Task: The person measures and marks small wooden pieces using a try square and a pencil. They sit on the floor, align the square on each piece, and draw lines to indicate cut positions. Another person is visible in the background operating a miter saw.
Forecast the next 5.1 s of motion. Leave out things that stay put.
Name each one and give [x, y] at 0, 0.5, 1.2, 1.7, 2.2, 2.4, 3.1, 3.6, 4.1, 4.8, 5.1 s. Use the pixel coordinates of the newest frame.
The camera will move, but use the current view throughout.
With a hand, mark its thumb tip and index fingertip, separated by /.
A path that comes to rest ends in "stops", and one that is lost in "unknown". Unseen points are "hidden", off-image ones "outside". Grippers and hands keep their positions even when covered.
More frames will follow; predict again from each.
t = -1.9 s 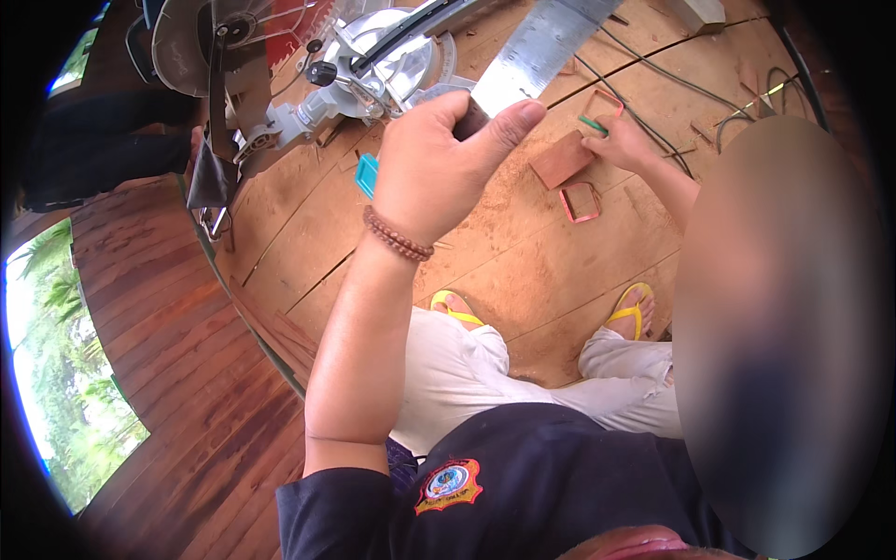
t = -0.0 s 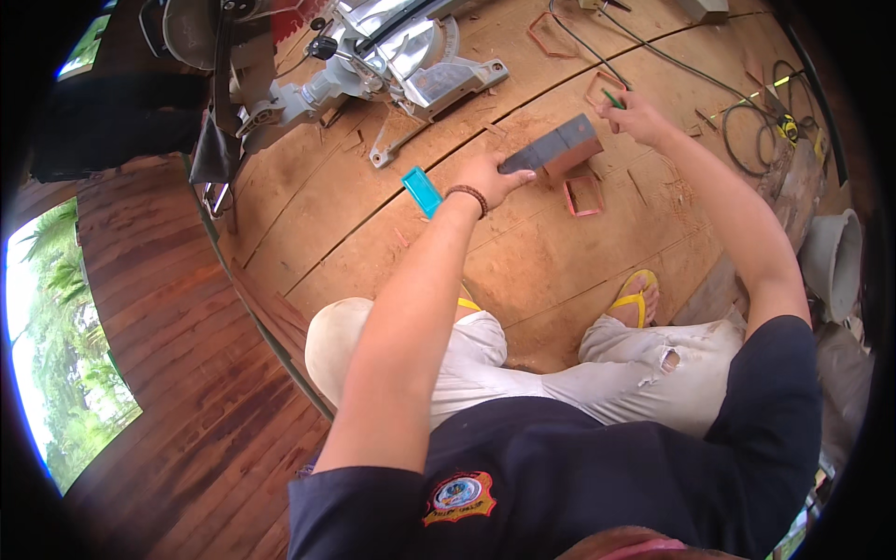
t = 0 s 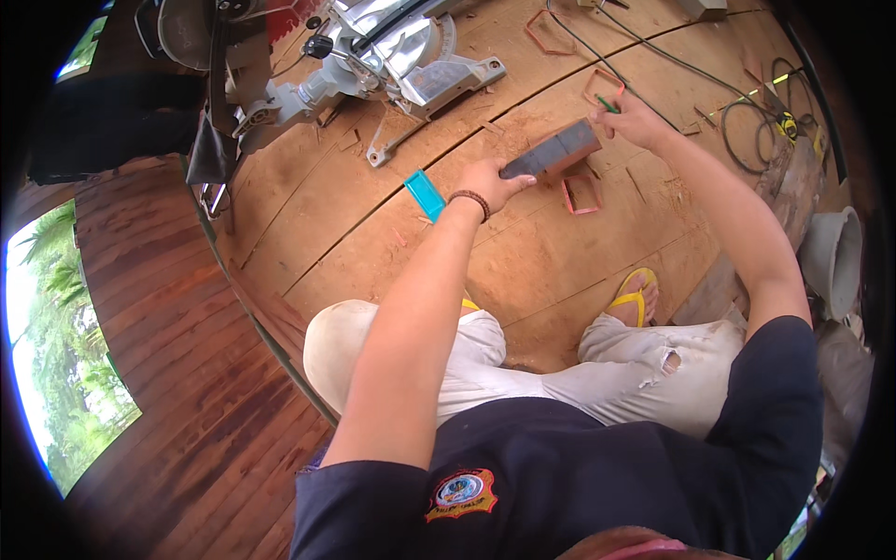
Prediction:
metal try square with turquoise handle: [512, 169] [509, 178] [492, 189] [486, 186] [488, 185] [488, 184] [488, 184] [496, 181] [490, 182] [489, 182] [500, 178]
green pencil: [608, 104] [574, 135] stops
reddish-brown wooden block: [564, 164] [554, 144] [548, 144] [550, 144] [553, 144] stops
left hand: [536, 182]/[505, 177] [525, 191]/[504, 188] [538, 165]/[534, 156] [539, 160]/[533, 155] [539, 158]/[531, 153] [539, 158]/[531, 153] [536, 158]/[530, 152] [508, 153]/[520, 144] [528, 148]/[527, 149] [533, 158]/[532, 155] [504, 140]/[515, 144]
right hand: [597, 113]/[601, 118] [572, 147]/[582, 140] [566, 147]/[575, 141] [565, 149]/[573, 144] [561, 147]/[577, 146] [561, 146]/[577, 146] [566, 147]/[571, 139] stops

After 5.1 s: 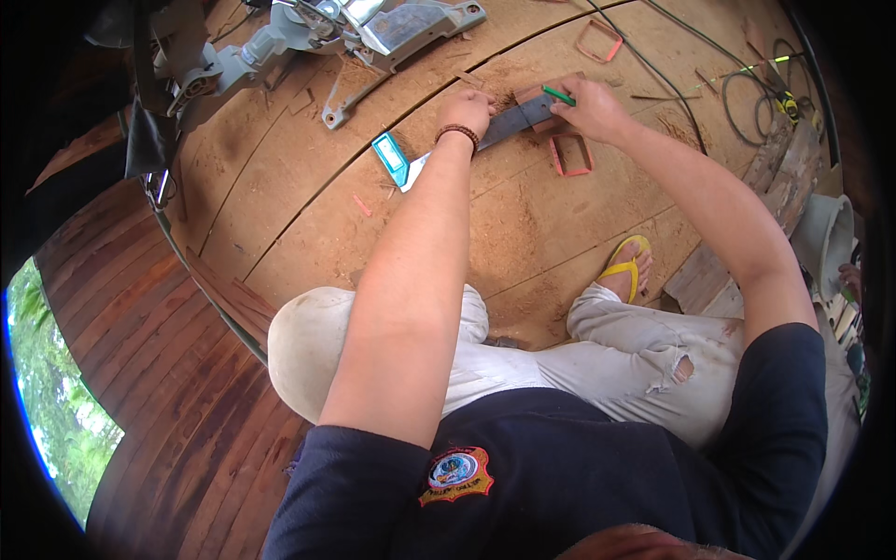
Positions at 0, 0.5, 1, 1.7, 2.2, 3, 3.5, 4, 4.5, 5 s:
metal try square with turquoise handle: [476, 140] [474, 140] [467, 142] [462, 143] stops
green pencil: [559, 95] [559, 95] [559, 95] [558, 95] [559, 96] [591, 65] [605, 49] [620, 70] stops
left hand: [482, 97]/[493, 102] [486, 99]/[488, 104] [509, 109]/[505, 113] [519, 117]/[512, 112] stops
right hand: [555, 105]/[558, 96] [556, 105]/[564, 100] [554, 104]/[561, 98] [555, 105]/[563, 99] [554, 105]/[564, 99] [577, 74]/[580, 81] [608, 58]/[607, 65] [627, 79]/[622, 72] [626, 80]/[627, 81] [630, 86]/[631, 86]

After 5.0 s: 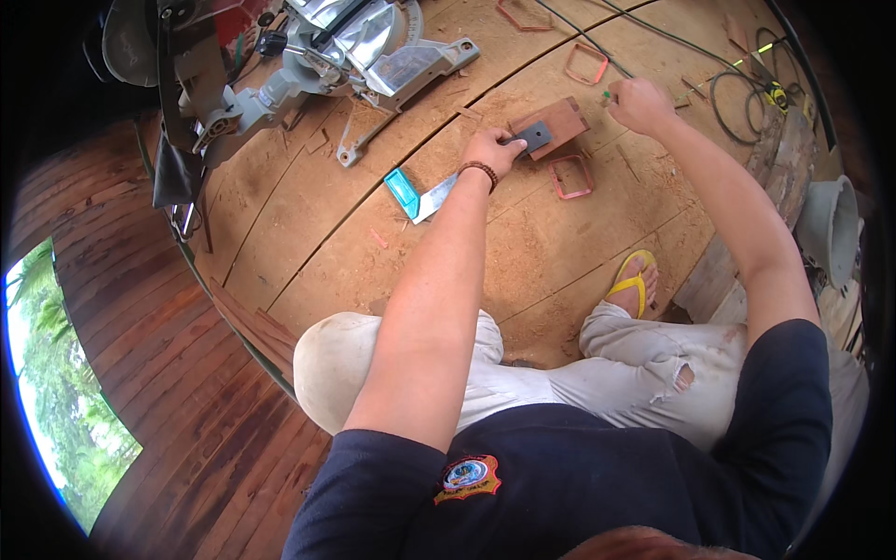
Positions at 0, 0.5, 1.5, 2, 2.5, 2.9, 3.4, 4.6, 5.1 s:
green pencil: [609, 95] [611, 97] [608, 97] [607, 98] [608, 99] [607, 101] [608, 104] [571, 109] [565, 116]
left hand: [524, 146]/[511, 143] [524, 145]/[510, 143] [524, 146]/[510, 143] [522, 145]/[509, 145] [522, 145]/[509, 143] [522, 144]/[508, 142] [522, 144]/[507, 143] [505, 148]/[503, 143] [513, 150]/[505, 140]
right hand: [620, 104]/[622, 104] [618, 107]/[619, 104] [626, 104]/[622, 104] [624, 106]/[617, 106] [620, 105]/[620, 106] [625, 109]/[625, 108] [624, 111]/[625, 110] [583, 133]/[563, 84] [583, 140]/[557, 95]

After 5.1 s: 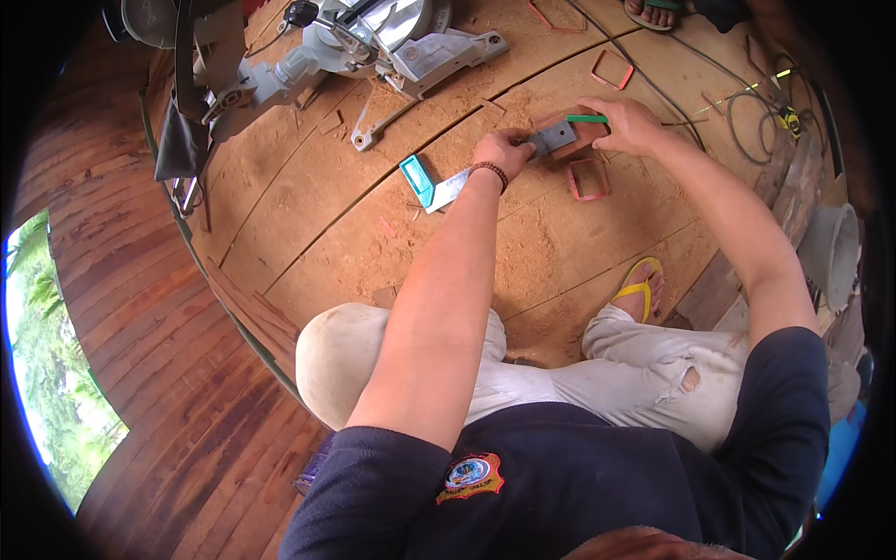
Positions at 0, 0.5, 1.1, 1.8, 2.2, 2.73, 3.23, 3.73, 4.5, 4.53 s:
green pencil: [587, 119] [598, 113] [599, 116] [592, 119] [592, 119] [593, 118] [587, 114] [583, 38] [533, 302] [529, 295]
right hand: [602, 145]/[580, 98] [606, 143]/[592, 98] [602, 146]/[589, 103] [601, 150]/[593, 102] [602, 150]/[593, 101] [600, 150]/[593, 102] [588, 127]/[590, 98] [607, 63]/[598, 52] [598, 334]/[595, 333] [601, 338]/[599, 336]

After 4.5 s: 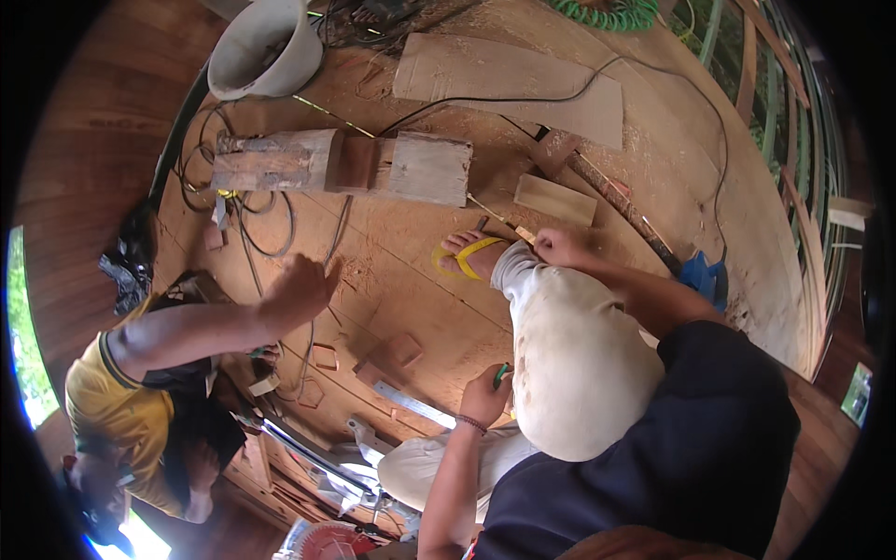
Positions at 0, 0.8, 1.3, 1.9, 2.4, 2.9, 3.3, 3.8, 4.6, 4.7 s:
green pencil: [500, 374] [457, 359] [471, 345] [470, 342] [434, 360] [426, 373] [426, 357] stops
long pale wooden block: [556, 200] [556, 200] [556, 200] [556, 200] [411, 271] [342, 376] [361, 395] [370, 393] stops
thin red square wooden offcut frame: [325, 357] [325, 357] [325, 357] [325, 357] [325, 357] [326, 364] [326, 369] [327, 376] [301, 365] [301, 365]
left hand: [501, 370]/[501, 365] [468, 359]/[466, 360] [475, 347]/[476, 350] [475, 349]/[475, 347] [441, 370]/[441, 366] [435, 382]/[423, 371] [436, 366]/[433, 357] stops
right hand: [534, 241]/[536, 238] [553, 258]/[554, 250] [532, 240]/[523, 223] [522, 230]/[506, 212] [422, 270]/[375, 249] [350, 371]/[338, 374] [360, 380]/[355, 389] [355, 361]/[346, 378] [354, 363]/[337, 367] [361, 353]/[344, 353]

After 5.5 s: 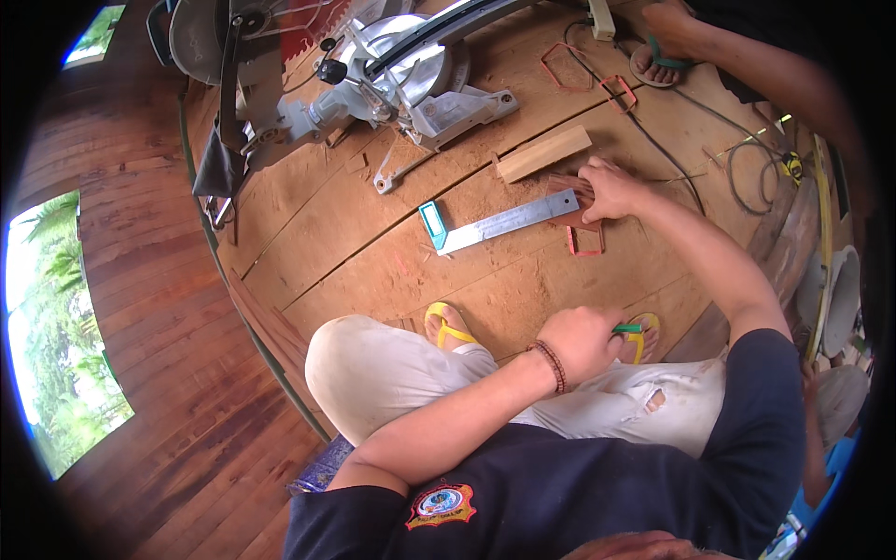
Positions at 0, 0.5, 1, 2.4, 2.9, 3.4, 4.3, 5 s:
metal try square with turquoise handle: [496, 224] [496, 224] [496, 224] [496, 224] [519, 249] [538, 271] [638, 99] [561, 64]
green pencil: [627, 329] [626, 334] [631, 337] [377, 184] [322, 170] [368, 175] [383, 148] [386, 140]
long pale wooden block: [543, 154] [543, 154] [544, 153] [419, 183] [392, 169] [422, 169] [442, 139] [443, 135]
left hand: [617, 340]/[614, 332] [614, 344]/[613, 334] [617, 348]/[616, 336] [423, 180]/[383, 184] [377, 168]/[380, 146] [412, 173]/[418, 153] [440, 137]/[433, 117] [417, 112]/[427, 109]
right hand: [589, 214]/[585, 179] [597, 203]/[577, 172] [582, 153]/[569, 125] [481, 201]/[457, 210] [459, 235]/[434, 220] [487, 236]/[461, 227] [699, 103]/[691, 99] [663, 66]/[656, 75]

